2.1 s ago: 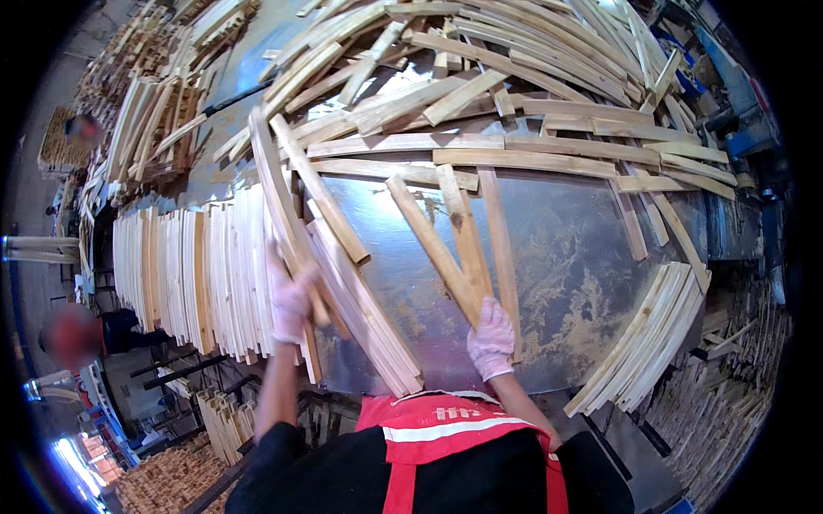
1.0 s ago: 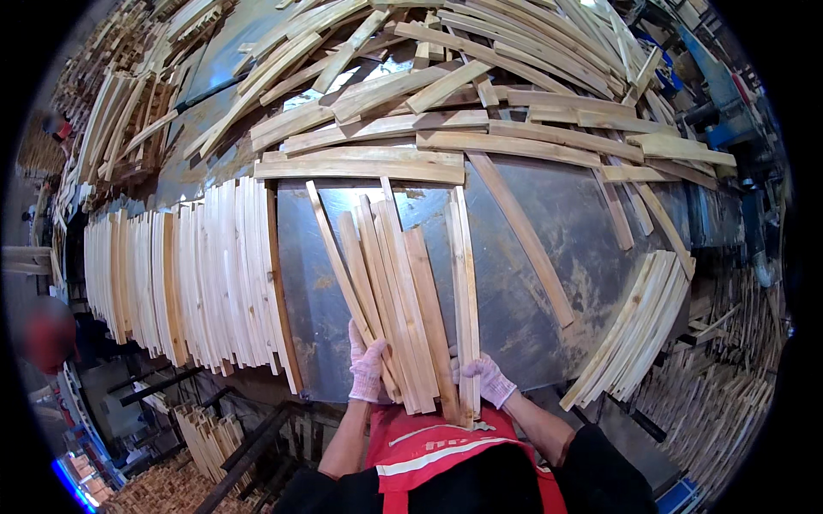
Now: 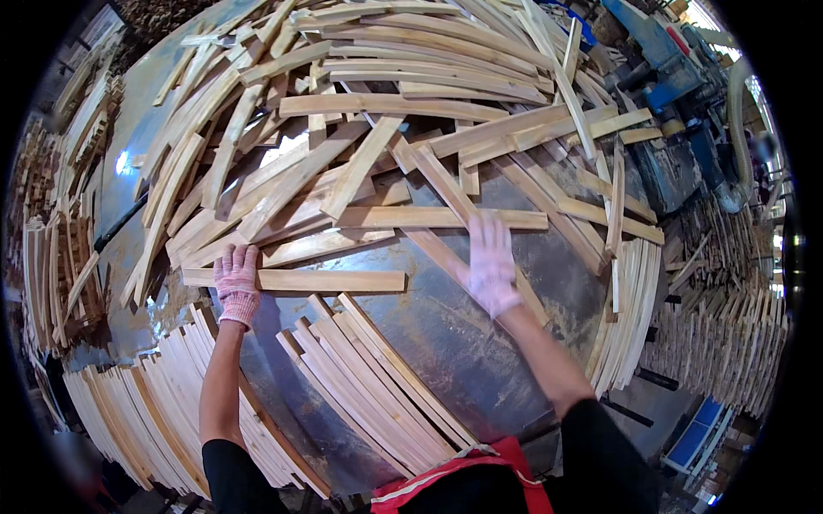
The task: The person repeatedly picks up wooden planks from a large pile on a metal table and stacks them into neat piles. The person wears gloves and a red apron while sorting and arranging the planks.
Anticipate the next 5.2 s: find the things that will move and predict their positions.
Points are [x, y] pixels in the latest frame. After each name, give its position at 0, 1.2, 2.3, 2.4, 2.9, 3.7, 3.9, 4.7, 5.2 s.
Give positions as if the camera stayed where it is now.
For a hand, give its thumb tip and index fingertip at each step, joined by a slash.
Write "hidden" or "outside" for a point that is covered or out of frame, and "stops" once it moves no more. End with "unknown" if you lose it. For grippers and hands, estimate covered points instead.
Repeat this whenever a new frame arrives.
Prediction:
bundle of wooden planks: [366, 385] [381, 394] [387, 409] [379, 406] [403, 492] [365, 375] [361, 378] [288, 411] [200, 431]
reddish wooden plank: [469, 276] [464, 377] hidden hidden hidden hidden hidden hidden hidden
pale wooden plank: [296, 280] [311, 413] hidden hidden hidden hidden hidden hidden hidden
left hand: [254, 267]/[254, 246] [320, 424]/[324, 423] [341, 407]/[313, 391] [326, 420]/[302, 401] [298, 494]/[290, 479] [312, 421]/[297, 405] [338, 415]/[305, 401] [289, 446]/[246, 423] [183, 439]/[178, 431]
right hand: [456, 261]/[477, 220] [437, 379]/[439, 345] [404, 373]/[419, 332] [401, 386]/[416, 334] [466, 498]/[453, 450] [440, 383]/[447, 352] [417, 381]/[433, 348] [351, 424]/[362, 376] [238, 449]/[242, 410]

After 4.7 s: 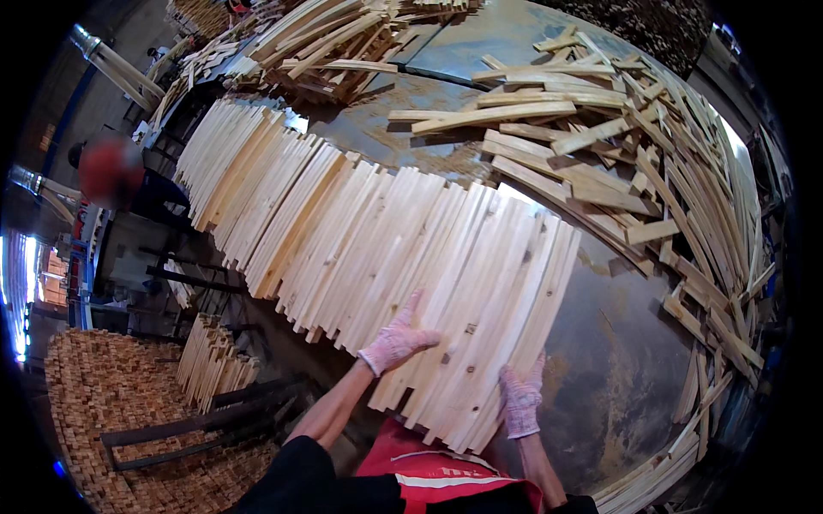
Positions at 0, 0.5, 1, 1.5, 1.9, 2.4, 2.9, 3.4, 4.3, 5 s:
bundle of wooden planks: [482, 315] [331, 254] [349, 248] [361, 216] hidden hidden hidden hidden hidden hidden
brown wooden plank: hidden hidden hidden hidden hidden [676, 293] [559, 344] [559, 344] [559, 344] [458, 335]
long pale plank: hidden hidden hidden hidden hidden [683, 406] [706, 387] [723, 340] [656, 256] [629, 285]
yellowish wooden plank: hidden hidden hidden hidden hidden hidden hidden [658, 254] [623, 296] [539, 297]
left hand: [433, 338]/[418, 289] [298, 241]/[296, 233] [375, 217]/[369, 196] [416, 226]/[414, 193] [663, 306]/[682, 277] [651, 281]/[647, 280] [574, 316]/[570, 282] [646, 258]/[661, 222] [642, 278]/[626, 250] [477, 367]/[459, 339]
right hand: [502, 368]/[539, 345] [346, 299]/[388, 279] [355, 288]/[365, 287] [636, 277]/[649, 271] [706, 380]/[717, 385] [665, 421]/[662, 423] [686, 424]/[682, 404] [715, 373]/[709, 347] [650, 316]/[670, 302] [625, 356]/[642, 342]

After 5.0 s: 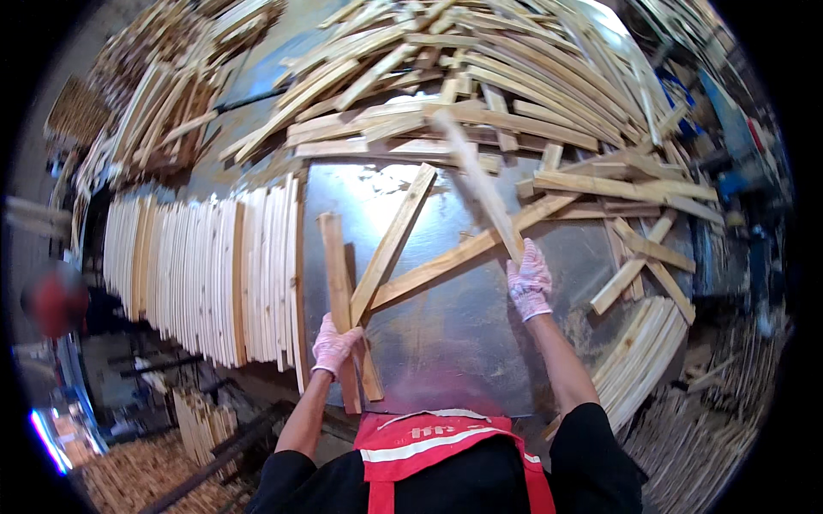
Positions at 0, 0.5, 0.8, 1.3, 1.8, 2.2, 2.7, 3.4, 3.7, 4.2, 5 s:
long pale plank: [482, 190] [469, 215] [455, 272] hidden hidden hidden hidden hidden hidden hidden hidden
yellowish wooden plank: [392, 244] [380, 237] [363, 244] hidden hidden hidden hidden hidden hidden hidden hidden
long tan plank: [469, 251] [499, 249] [481, 292] hidden hidden hidden hidden hidden hidden hidden hidden
knotty wooden plank: hidden hidden [482, 198] [482, 198] [417, 242] [423, 299] hidden hidden hidden hidden hidden
bundle of wooden planks: hidden hidden hidden [368, 313] [365, 301] [398, 293] [407, 303] stops
short pale plank: hidden hidden hidden [592, 235] [592, 235] [592, 235] [594, 251] [452, 336] hidden hidden hidden
tan wooden plank: hidden hidden hidden hidden hidden [577, 201] [577, 201] [476, 186] [483, 190] [560, 268] [616, 437]
left hand: [361, 330]/[337, 312] [356, 318]/[327, 287] [351, 336]/[329, 301] [386, 350]/[378, 337] [380, 292]/[333, 273] [404, 285]/[367, 256] [517, 228]/[528, 195] [445, 232]/[457, 239] [442, 242]/[451, 253] [467, 189]/[470, 167] [511, 225]/[507, 212]
right hand: [516, 259]/[529, 237] [535, 259]/[535, 221] [477, 330]/[490, 304] [390, 366]/[404, 350] [435, 250]/[439, 231] [424, 329]/[431, 313] [567, 239]/[601, 239] [437, 355]/[446, 322] [488, 280]/[494, 248] [571, 324]/[587, 326] [619, 443]/[616, 448]

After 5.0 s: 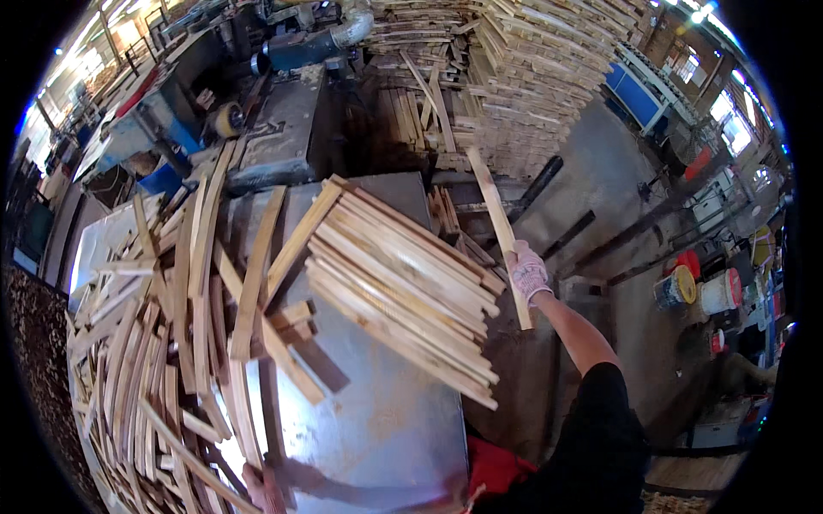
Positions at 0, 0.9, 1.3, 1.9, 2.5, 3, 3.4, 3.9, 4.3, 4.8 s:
handful of wooden planks: hidden [207, 347] [258, 428] outside hidden hidden hidden hidden hidden hidden
tan wooden plank: hidden hidden [267, 402] [335, 508] hidden hidden hidden hidden hidden hidden
light wooden plank: hidden hidden hidden [271, 478] [263, 498] outside outside outside hidden hidden
pale wooden plank: hidden hidden hidden hidden [207, 413] [207, 413] [210, 405] outside outside hidden
left hand: [265, 471]/[256, 468] [242, 413]/[208, 408] [296, 463]/[301, 461] outside outside [241, 513]/[214, 513] outside/[241, 508] outside outside outside
right hand: [507, 253]/[514, 251] [484, 207]/[477, 204] [292, 398]/[274, 363] [363, 509]/[332, 496] outside/[273, 494] outside [225, 401]/[197, 386] outside/[324, 498] outside outside/[378, 512]

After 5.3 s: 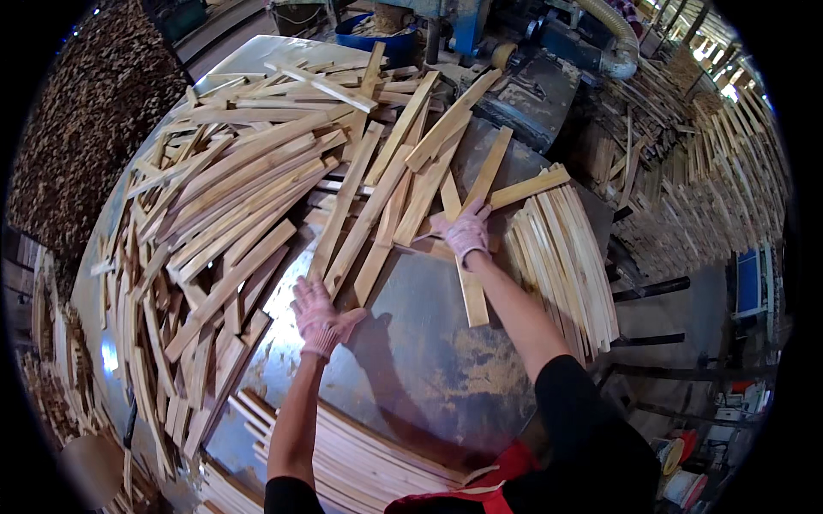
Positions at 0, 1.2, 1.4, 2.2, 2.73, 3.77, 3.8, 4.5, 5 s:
pair of long planks: [358, 212] [291, 265] [241, 349] hidden hidden hidden hidden hidden hidden
pair of wooden planks: [469, 225] [386, 298] [429, 331] hidden hidden hidden hidden hidden hidden
wide wooden plank: hidden hidden hidden [270, 375] [276, 373] [348, 362] [357, 359] [524, 315] hidden
left hand: [356, 314]/[311, 275] [271, 352]/[252, 329] [264, 448]/[238, 429] [330, 497]/[309, 492] [279, 453]/[257, 437] [308, 457]/[316, 459] [319, 453]/[328, 455] [389, 446]/[371, 441] [327, 476]/[302, 478]
right hand: [445, 219]/[484, 198] [375, 281]/[372, 277] [419, 337]/[407, 314] [383, 414]/[376, 388] [270, 390]/[259, 386] [351, 439]/[360, 399] [352, 433]/[366, 392] [531, 336]/[540, 313] [383, 411]/[370, 384]

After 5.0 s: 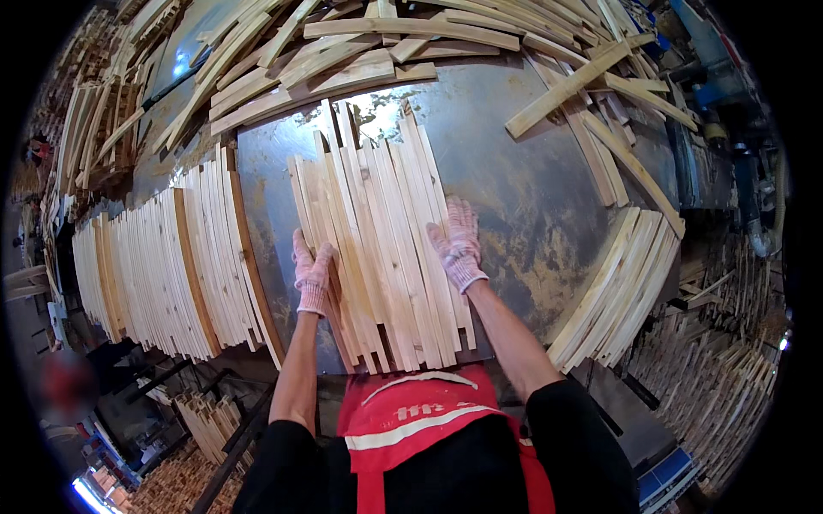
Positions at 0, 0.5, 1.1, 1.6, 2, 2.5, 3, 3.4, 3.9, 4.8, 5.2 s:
bundle of wooden planks: [379, 244] [380, 242] [378, 239] [378, 239] [378, 239] [369, 248] [377, 238] [349, 217] [319, 207] [382, 219] [374, 226]
thin wooden plank: hidden hidden [391, 194] [583, 283] [592, 284] hidden hidden hidden hidden hidden hidden
thin wooden plank: hidden hidden hidden hidden [405, 243] [587, 283] [590, 262] hidden hidden hidden hidden
left hand: [324, 244]/[296, 230] [363, 170]/[347, 143] [341, 120]/[359, 112] [391, 169]/[382, 137] [386, 162]/[380, 129] [307, 248]/[288, 233] [331, 235]/[296, 218] [291, 223]/[268, 207] [282, 277]/[258, 239] [313, 269]/[312, 240] [343, 299]/[323, 276]
right hand: [437, 230]/[452, 198] [451, 240]/[457, 220] [387, 280]/[404, 236] [579, 285]/[602, 272] [415, 285]/[431, 244] [584, 287]/[607, 269] [418, 223]/[446, 191] [402, 202]/[426, 171] [410, 247]/[416, 199] [454, 224]/[453, 204] [433, 266]/[456, 234]

